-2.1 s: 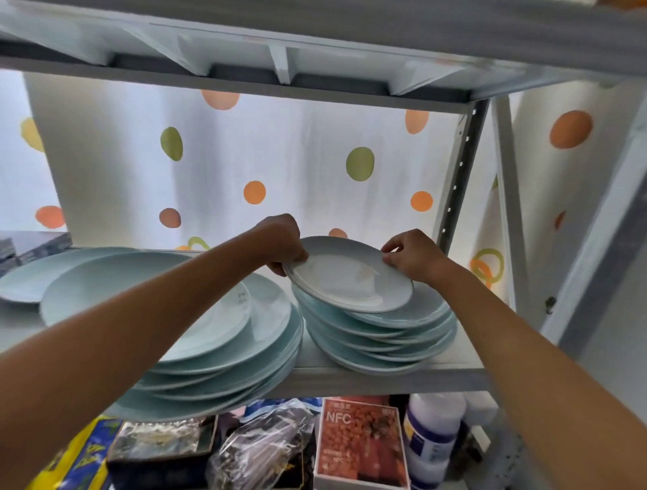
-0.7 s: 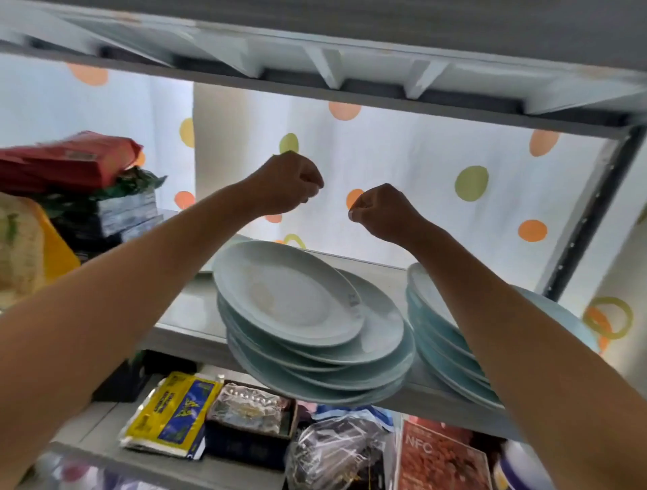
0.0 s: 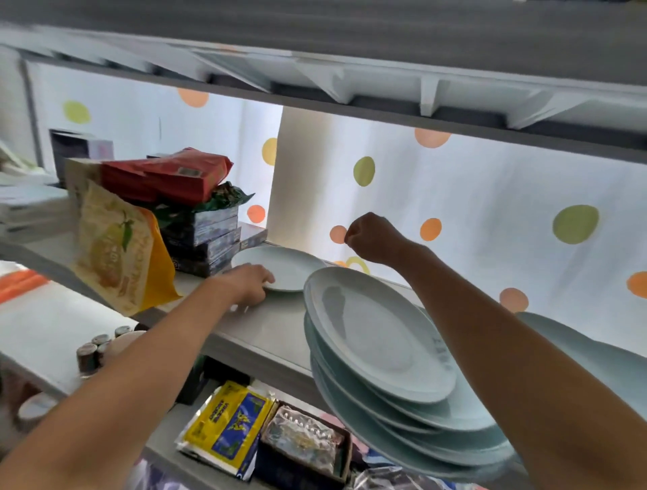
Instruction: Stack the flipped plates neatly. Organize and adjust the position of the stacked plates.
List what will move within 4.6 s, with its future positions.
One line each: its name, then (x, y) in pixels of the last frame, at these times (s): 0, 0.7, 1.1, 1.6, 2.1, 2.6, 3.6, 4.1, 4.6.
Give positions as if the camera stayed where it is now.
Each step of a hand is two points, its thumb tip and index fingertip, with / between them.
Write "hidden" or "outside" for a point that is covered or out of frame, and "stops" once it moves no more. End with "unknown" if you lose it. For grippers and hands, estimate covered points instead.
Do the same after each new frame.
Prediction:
large pale blue plate: (280, 268) (304, 206) (383, 194) (420, 264) (419, 316) (404, 332) stops
left hand: (251, 290)/(273, 279) (283, 229)/(282, 230) (327, 210)/(354, 200) (348, 242)/(335, 243) (351, 284)/(330, 280) (347, 292)/(328, 281) (395, 273)/(388, 260) (408, 291)/(399, 284) (373, 271)/(369, 258)
right hand: (361, 239)/(359, 251) (368, 213)/(365, 236) (427, 226)/(419, 224) (481, 273)/(480, 273) (495, 330)/(498, 336) (482, 351)/(490, 366) (469, 288)/(465, 287) (503, 319)/(492, 299) (539, 405)/(537, 393)

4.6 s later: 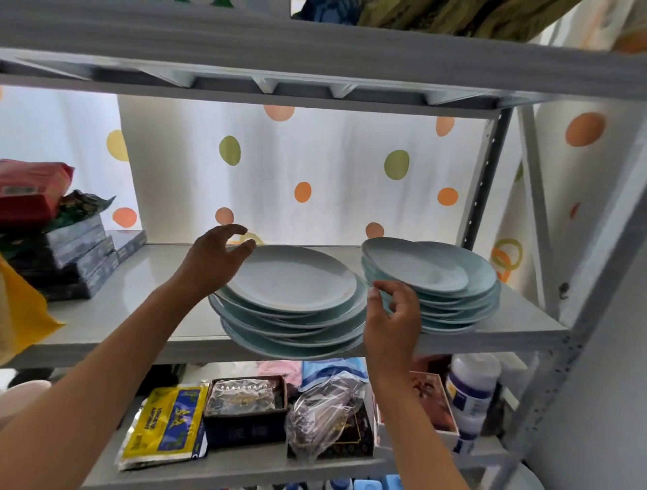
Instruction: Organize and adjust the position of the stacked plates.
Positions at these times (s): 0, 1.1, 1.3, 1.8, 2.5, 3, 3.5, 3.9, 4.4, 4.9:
large pale blue plate: (289, 278) (300, 280) (296, 280) (288, 280) (276, 272) (276, 273) (273, 276) (279, 282) (278, 286) (286, 287)
stack of large pale blue plates: (290, 308) (298, 308) (294, 308) (288, 306) (274, 295) (280, 295) (276, 297) (280, 300) (280, 303) (285, 304)
left hand: (253, 239)/(248, 229) (267, 263)/(256, 252) (264, 264)/(252, 251) (239, 252)/(246, 259) (224, 244)/(239, 252) (211, 262)/(215, 253) (212, 252)/(223, 250) (224, 245)/(234, 251) (223, 246)/(235, 256) (230, 256)/(242, 263)
right hand: (376, 290)/(373, 284) (364, 290)/(368, 278) (360, 293)/(364, 277) (354, 285)/(352, 279) (332, 282)/(323, 287) (318, 252)/(331, 255) (314, 274)/(316, 273) (334, 266)/(327, 272) (338, 270)/(327, 277) (339, 290)/(341, 275)

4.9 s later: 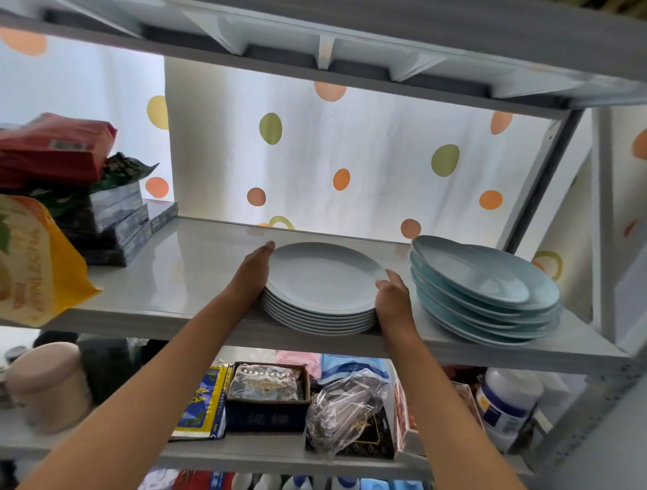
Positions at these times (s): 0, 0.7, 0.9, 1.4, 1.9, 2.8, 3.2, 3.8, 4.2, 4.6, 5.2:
small pale blue plate: (469, 270) (469, 270) (469, 270) (469, 270) (469, 270) (472, 271) (480, 276) (472, 285) (474, 289) (474, 290) (469, 285)
large pale blue plate: (326, 278) (302, 251) (302, 250) (293, 251) stops
stack of large pale blue plates: (322, 295) (301, 268) (301, 267) (290, 266) stops
stack of small pale blue plates: (484, 293) (484, 293) (484, 293) (484, 293) (484, 293) (488, 295) (486, 299) (476, 303) (476, 305) (475, 305) (472, 301)
left hand: (274, 239)/(280, 248) (256, 244)/(268, 231) (251, 235)/(262, 241) (350, 213)/(366, 221) (441, 239)/(426, 242) (440, 246)/(433, 235) (447, 251)/(440, 241) (440, 255)/(436, 247) (451, 259)/(452, 261) (441, 254)/(442, 255) (427, 276)/(425, 263)
right hand: (382, 287)/(383, 271) (351, 265)/(342, 254) (350, 263)/(345, 254) (372, 237)/(372, 233) (551, 250)/(553, 242) (546, 260)/(522, 260) (541, 263)/(516, 262) (520, 280)/(505, 272) (517, 285)/(506, 266) (535, 278)/(522, 272) (515, 291)/(504, 272)

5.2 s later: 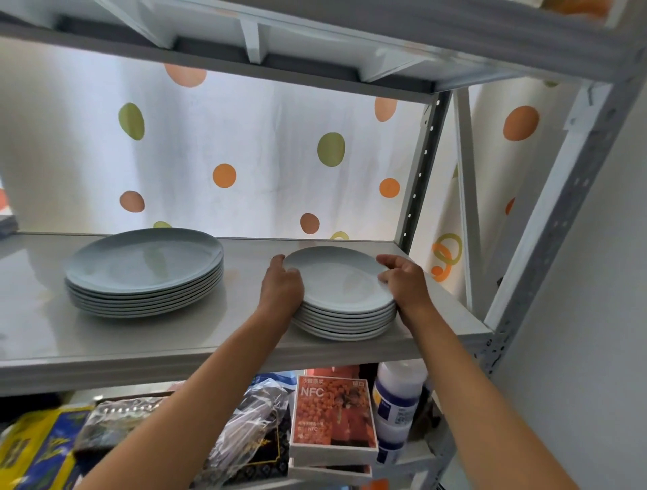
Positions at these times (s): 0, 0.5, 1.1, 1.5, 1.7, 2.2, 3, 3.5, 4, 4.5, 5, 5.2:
small pale blue plate: (339, 279) (341, 279) (343, 280) (341, 278) (346, 275) (363, 255) (384, 232) stops
large pale blue plate: (145, 260) (145, 260) (145, 260) (145, 260) (145, 260) (145, 260) (145, 260) (145, 260) (145, 260) (145, 260) (158, 260) (159, 260)
stack of large pale blue plates: (145, 278) (145, 278) (145, 278) (145, 278) (145, 278) (145, 278) (145, 278) (145, 278) (145, 278) (145, 278) (158, 280) (160, 280)
stack of small pale blue plates: (341, 296) (339, 296) (340, 297) (339, 296) (343, 292) (360, 271) (382, 246) stops
left hand: (291, 274)/(295, 260) (306, 264)/(296, 247) (305, 281)/(303, 260) (303, 272)/(299, 261) (300, 279)/(311, 262) (325, 254)/(332, 246) (354, 234)/(357, 229) (352, 236)/(351, 233) (319, 216)/(320, 221) (186, 182)/(194, 190) (96, 254)/(99, 236) (78, 266)/(91, 238)
right hand: (383, 281)/(375, 262) (377, 283)/(393, 261) (385, 285)/(396, 264) (387, 290)/(404, 265) (389, 287)/(404, 263) (397, 271)/(408, 251) (413, 242)/(420, 234) (412, 244)/(422, 234) (407, 224)/(424, 218) (259, 223)/(271, 208) (214, 258)/(208, 252) (216, 265)/(208, 254)

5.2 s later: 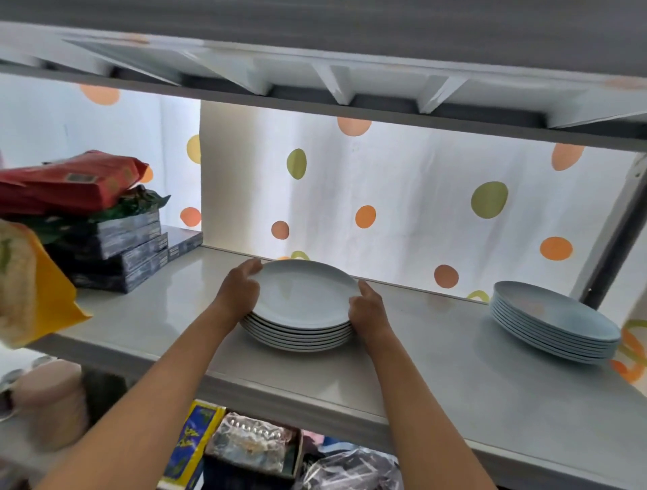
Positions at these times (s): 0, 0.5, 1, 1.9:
large pale blue plate: (304, 294) (302, 294) (358, 307) (432, 314)
stack of large pale blue plates: (301, 312) (300, 312) (358, 325) (429, 332)
left hand: (247, 289)/(258, 264) (247, 287)/(261, 269) (311, 298)/(311, 275) (394, 298)/(389, 289)
right hand: (356, 311)/(347, 296) (357, 307)/(343, 293) (417, 317)/(411, 299) (502, 328)/(501, 325)

